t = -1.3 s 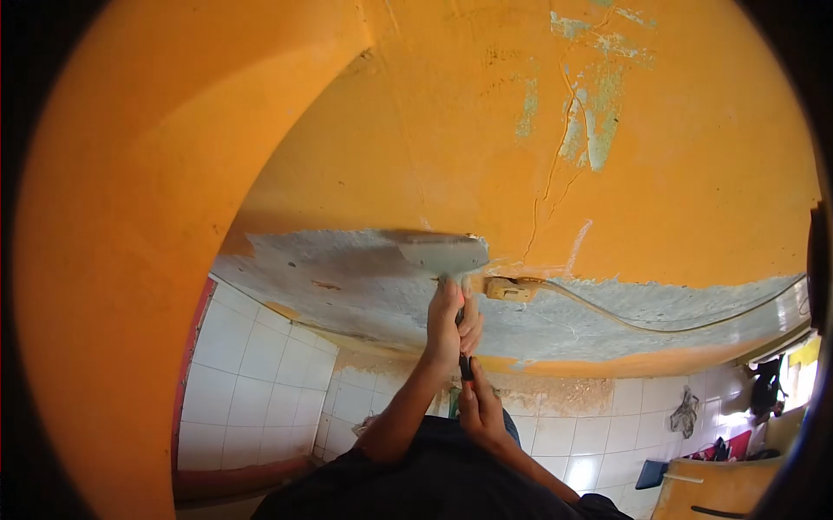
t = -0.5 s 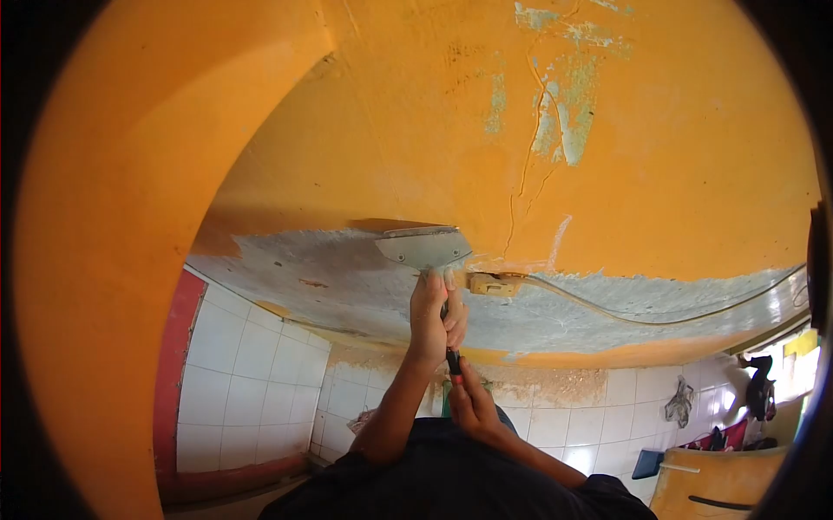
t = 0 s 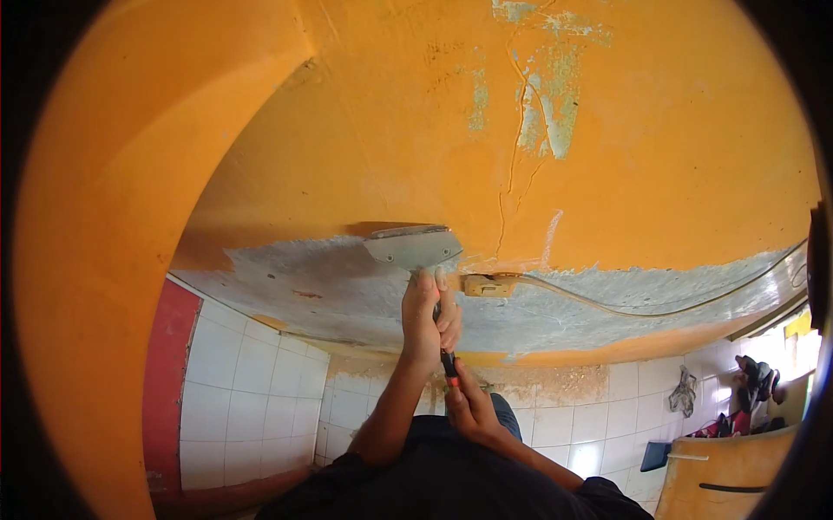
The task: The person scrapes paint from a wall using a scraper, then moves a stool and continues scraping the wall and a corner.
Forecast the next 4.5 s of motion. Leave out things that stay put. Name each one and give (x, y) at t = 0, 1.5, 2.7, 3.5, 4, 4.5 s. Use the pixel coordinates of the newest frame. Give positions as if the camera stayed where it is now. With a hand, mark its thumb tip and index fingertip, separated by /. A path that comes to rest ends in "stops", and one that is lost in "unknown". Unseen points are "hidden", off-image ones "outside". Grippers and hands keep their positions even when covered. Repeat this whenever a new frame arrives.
left hand: (423, 279)/(446, 293) (418, 273)/(443, 287) (412, 284)/(442, 292) (400, 269)/(434, 291) (398, 269)/(434, 290) (403, 279)/(436, 298)

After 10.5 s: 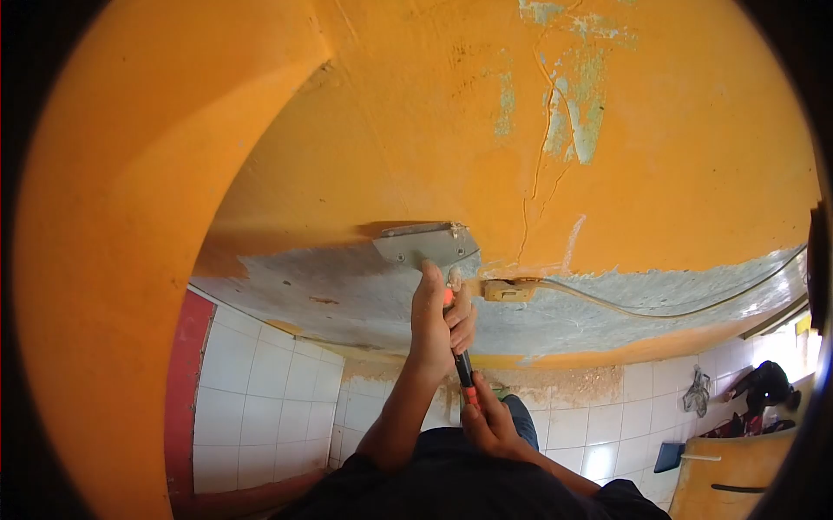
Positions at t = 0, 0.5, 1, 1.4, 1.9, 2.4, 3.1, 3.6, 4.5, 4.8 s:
wide metal scraper with black and orange handle: (444, 283) (444, 303) (438, 304) (435, 289) (434, 298) (435, 297) (435, 296) (432, 289) (437, 302) (432, 299)
left hand: (423, 268)/(458, 293) (428, 288)/(456, 311) (426, 287)/(448, 315) (420, 275)/(447, 303) stops
right hand: (467, 413)/(474, 375) (465, 411)/(472, 378) (454, 410)/(457, 377) (450, 413)/(455, 376) (450, 415)/(454, 378) (449, 412)/(455, 376) (445, 415)/(451, 377) (445, 413)/(452, 373) (453, 409)/(460, 372) (445, 410)/(452, 373)

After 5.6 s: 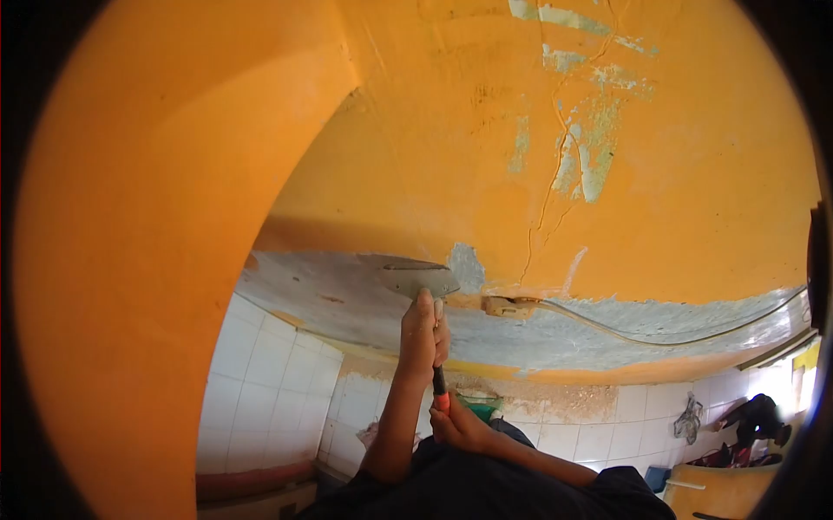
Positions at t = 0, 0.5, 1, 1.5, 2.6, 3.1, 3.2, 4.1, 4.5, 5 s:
left hand: (420, 294)/(434, 320) (422, 287)/(438, 317) (419, 285)/(438, 313) (410, 293)/(435, 315) (406, 290)/(434, 313) (410, 286)/(440, 308) (407, 282)/(438, 305) (396, 295)/(424, 317) stops

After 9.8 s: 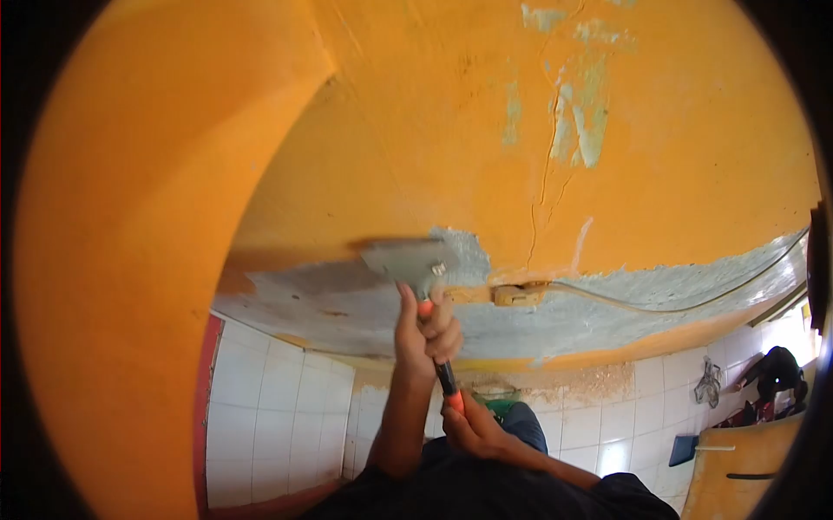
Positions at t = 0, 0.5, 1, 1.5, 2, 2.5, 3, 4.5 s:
left hand: (393, 279)/(432, 295) (395, 299)/(428, 313) (394, 296)/(427, 316) (392, 293)/(427, 309) (392, 298)/(423, 313) (386, 287)/(415, 304) (387, 286)/(418, 301) (391, 304)/(421, 317)

